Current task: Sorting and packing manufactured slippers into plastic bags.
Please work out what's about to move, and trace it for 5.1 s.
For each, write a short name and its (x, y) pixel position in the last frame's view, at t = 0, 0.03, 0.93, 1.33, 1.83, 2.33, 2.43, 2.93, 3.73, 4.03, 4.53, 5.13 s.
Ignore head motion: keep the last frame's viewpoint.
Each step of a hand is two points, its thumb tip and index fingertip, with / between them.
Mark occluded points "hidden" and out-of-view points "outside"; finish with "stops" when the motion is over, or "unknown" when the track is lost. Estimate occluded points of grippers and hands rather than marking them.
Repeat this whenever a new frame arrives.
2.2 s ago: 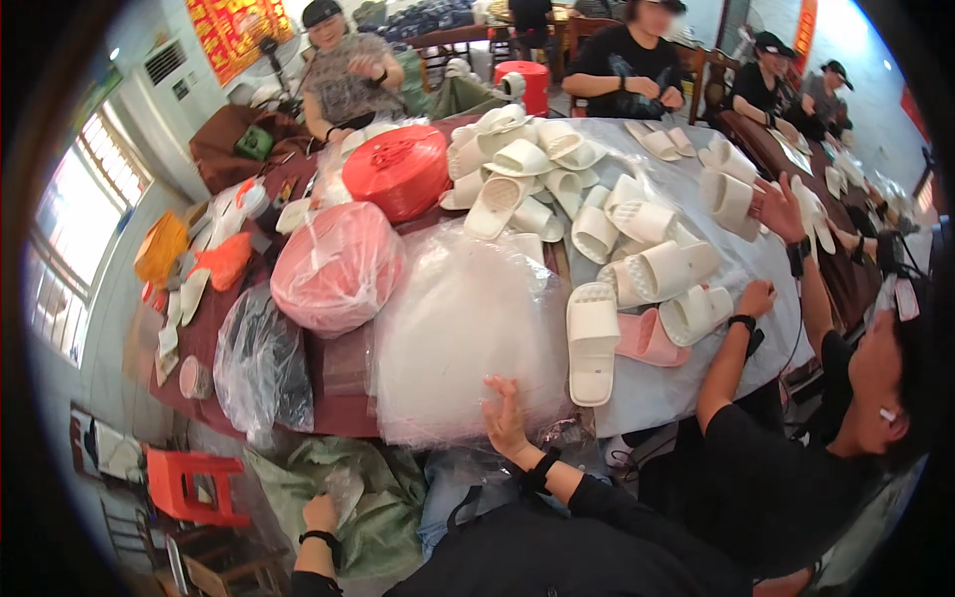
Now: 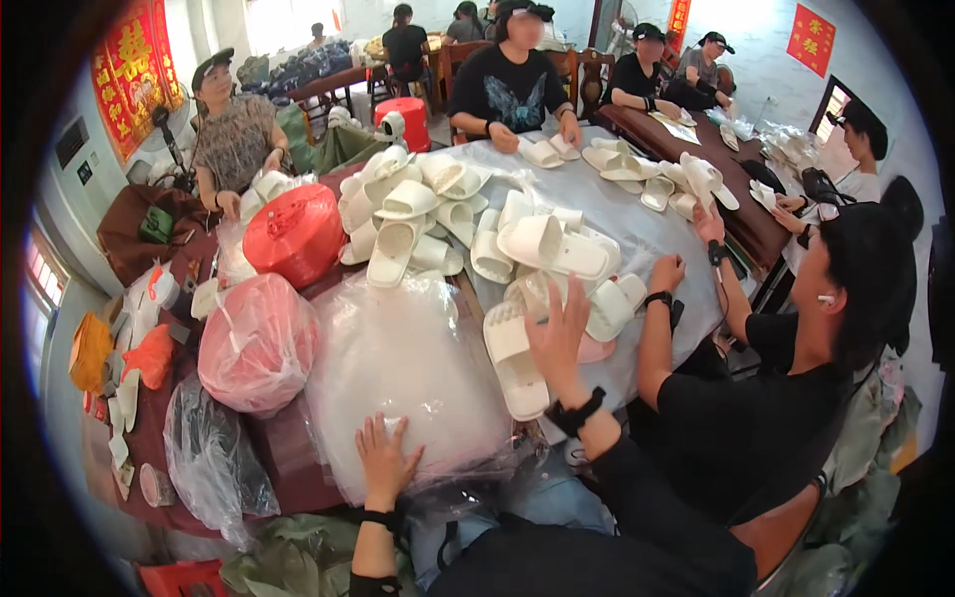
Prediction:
white slipper: (540, 294) (540, 294) (539, 262) (517, 238) (462, 248) (404, 291) (404, 304) (514, 305) (390, 404) stops
white slipper: hidden hidden hidden hidden hidden (412, 386) (417, 392) (472, 320) (427, 355) stops
right hand: (530, 315)/(552, 283) (534, 307)/(556, 276) (557, 280)/(559, 274) (544, 271)/(537, 260) (521, 294)/(505, 273) (478, 356)/(459, 321) (476, 365)/(457, 332) (549, 339)/(541, 321) (418, 433)/(415, 418) (463, 407)/(460, 380) (540, 412)/(521, 387) (519, 396)/(515, 361)

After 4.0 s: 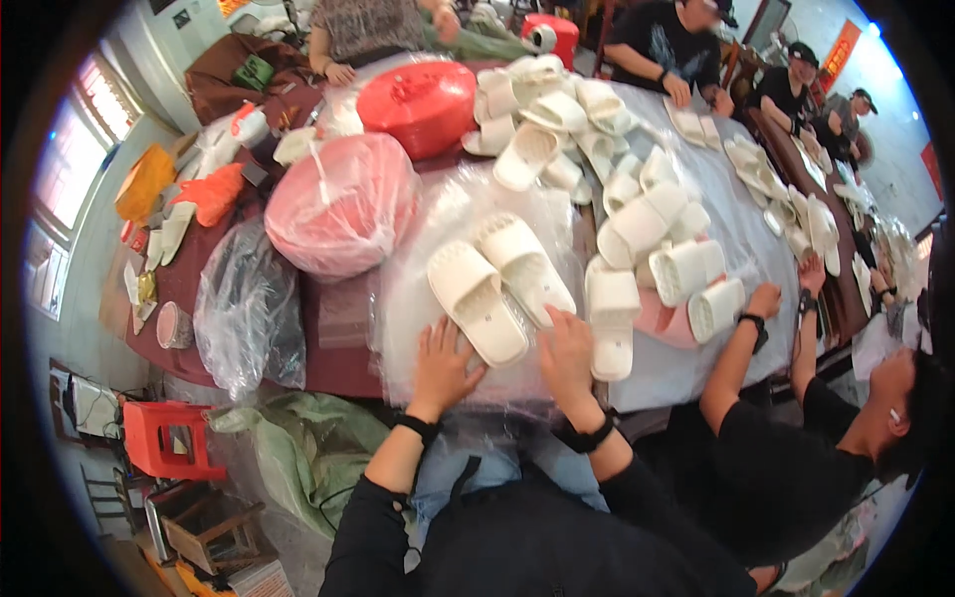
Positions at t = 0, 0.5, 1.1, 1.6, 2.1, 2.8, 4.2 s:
left hand: (483, 365)/(475, 336) (482, 365)/(474, 335) (468, 369)/(456, 338) (464, 373)/(450, 344) (459, 371)/(446, 342) (460, 368)/(451, 341) (465, 373)/(454, 344)
right hand: (542, 340)/(551, 312) (605, 373)/(600, 342) (595, 349)/(608, 314) (584, 357)/(605, 327) (585, 357)/(603, 329) (590, 356)/(609, 331) (536, 472)/(501, 465)

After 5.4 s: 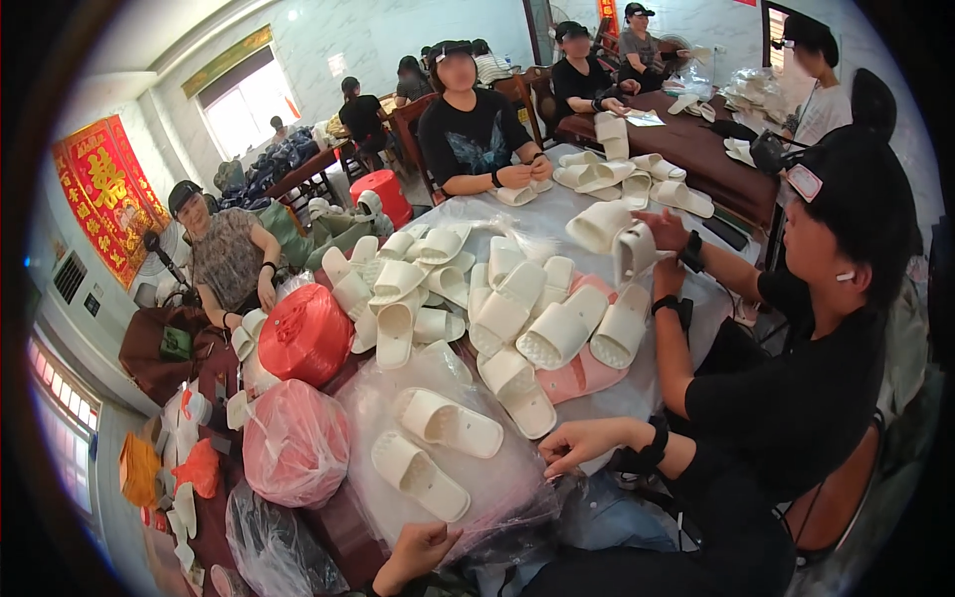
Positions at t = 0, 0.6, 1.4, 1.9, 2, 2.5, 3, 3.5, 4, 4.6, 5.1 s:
white slipper: (419, 476) (419, 476) (419, 476) (438, 479) (452, 482) (547, 542) (552, 555) (550, 564) (547, 548) (544, 517) (557, 497)
white slipper: (448, 422) (448, 422) (448, 422) (456, 430) (464, 432) (507, 509) (515, 518) (516, 532) (534, 503) (549, 470) (575, 457)
clear plastic bag: hidden hidden hidden hidden hidden hidden (431, 446) (433, 449) (459, 450) (457, 457) (468, 449)
left hand: (462, 532)/(434, 543) (440, 520)/(414, 535) (438, 518)/(427, 506) (450, 535)/(438, 514) (450, 533)/(444, 512) (470, 507)/(456, 478) (476, 505)/(461, 471) (469, 506)/(461, 480) (479, 512)/(472, 483) (495, 518)/(473, 492) (508, 501)/(486, 474)
right hand: (547, 475)/(568, 463) (548, 455)/(568, 445) (445, 483)/(431, 463) (461, 481)/(445, 456) (476, 490)/(456, 459) (576, 531)/(536, 518) (580, 546)/(539, 529) (574, 561)/(539, 542) (569, 559)/(543, 531) (562, 520)/(552, 496) (572, 502)/(568, 483)

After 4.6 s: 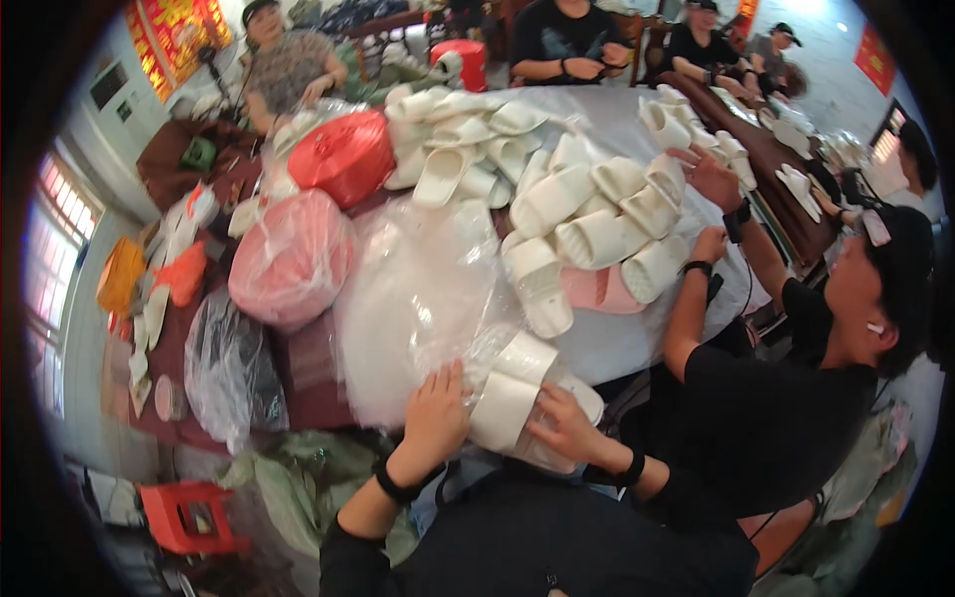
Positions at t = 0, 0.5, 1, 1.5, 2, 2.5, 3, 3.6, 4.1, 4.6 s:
white slipper: (512, 418) (528, 403) (522, 389) (506, 400) (466, 333) (451, 329) (458, 333) (432, 335) (432, 334) (441, 328)
white slipper: (537, 370) (565, 369) (562, 354) (547, 366) (516, 314) (502, 309) (509, 320) (482, 322) (484, 321) (490, 318)
clear plastic bag: (455, 321) (468, 317) (460, 300) (446, 307) (466, 313) (477, 311) (487, 326) (464, 344) (464, 342) (471, 337)
left hand: (467, 398)/(456, 363) (487, 385)/(477, 348) (489, 391)/(491, 351) (489, 380)/(497, 338) (510, 425)/(535, 391) (451, 359)/(457, 343) (457, 364)/(461, 359) (427, 362)/(430, 355) (428, 361)/(426, 354) (435, 357)/(438, 350)
right hand: (529, 427)/(530, 398) (546, 414)/(550, 392) (540, 399)/(544, 384) (520, 416)/(519, 401) (492, 372)/(495, 351) (470, 343)/(473, 317) (571, 427)/(552, 418) (582, 324)/(586, 306) (640, 264)/(669, 253) (636, 259)/(664, 245)

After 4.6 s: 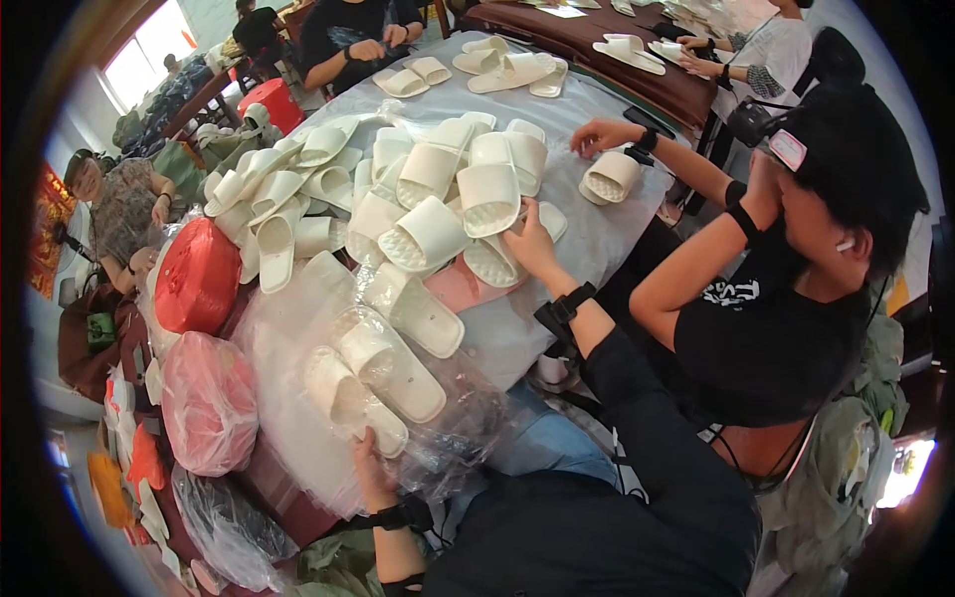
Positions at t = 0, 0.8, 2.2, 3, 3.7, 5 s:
white slipper: (489, 187) (394, 202) (377, 211) stops
left hand: (366, 428)/(367, 417) (389, 423)/(395, 412) (386, 422)/(390, 410) (371, 435)/(369, 420) (388, 420)/(390, 409) (388, 418)/(391, 406)
right hand: (500, 227)/(524, 195) (461, 232)/(437, 212) (455, 228)/(455, 189) (451, 372)/(430, 358) (593, 182)/(587, 181) (571, 215)/(554, 211)

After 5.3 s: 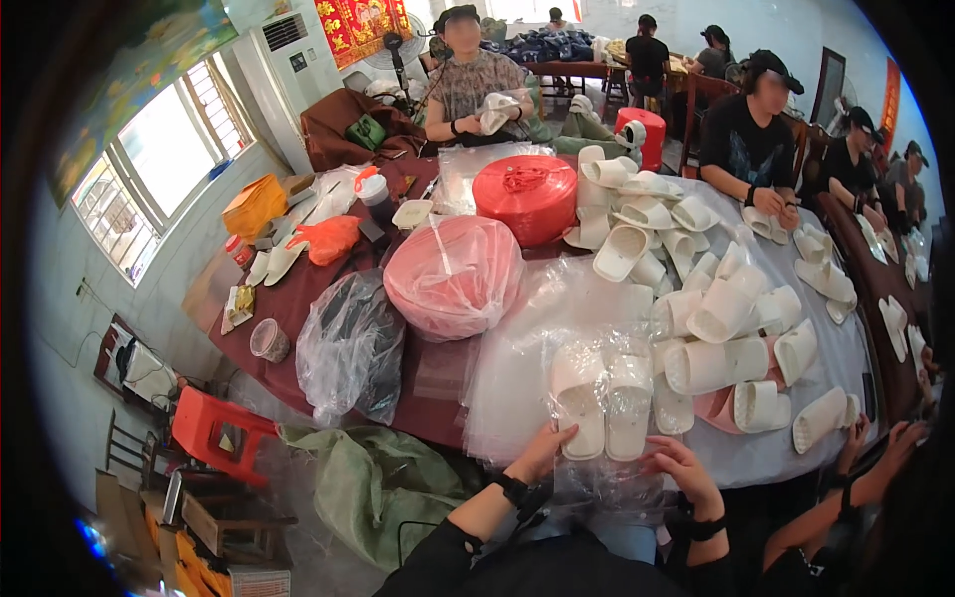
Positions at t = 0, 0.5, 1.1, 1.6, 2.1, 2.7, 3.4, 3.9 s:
white slipper: (579, 398) (571, 395) (582, 389) (572, 377) (578, 392) (568, 392) (544, 362) (537, 368)
white slipper: (628, 400) (618, 403) (629, 400) (627, 394) (642, 386) (615, 389) (590, 368) (586, 373)
clear plastic bag: (604, 412) (596, 406) (609, 399) (598, 391) (610, 396) (593, 392) (570, 366) (562, 372)
left hand: (576, 426)/(581, 420) (563, 423)/(568, 417) (544, 409)/(559, 408) (564, 424)/(577, 422) (593, 435)/(608, 432) (587, 443)/(599, 444) (547, 411)/(564, 409) (550, 418)/(559, 413)
right hand: (658, 457)/(649, 440) (598, 465)/(595, 448) (581, 473)/(590, 437) (596, 459)/(600, 431) (646, 449)/(654, 422) (595, 469)/(616, 427) (760, 401)/(767, 399) (732, 356)/(748, 333)

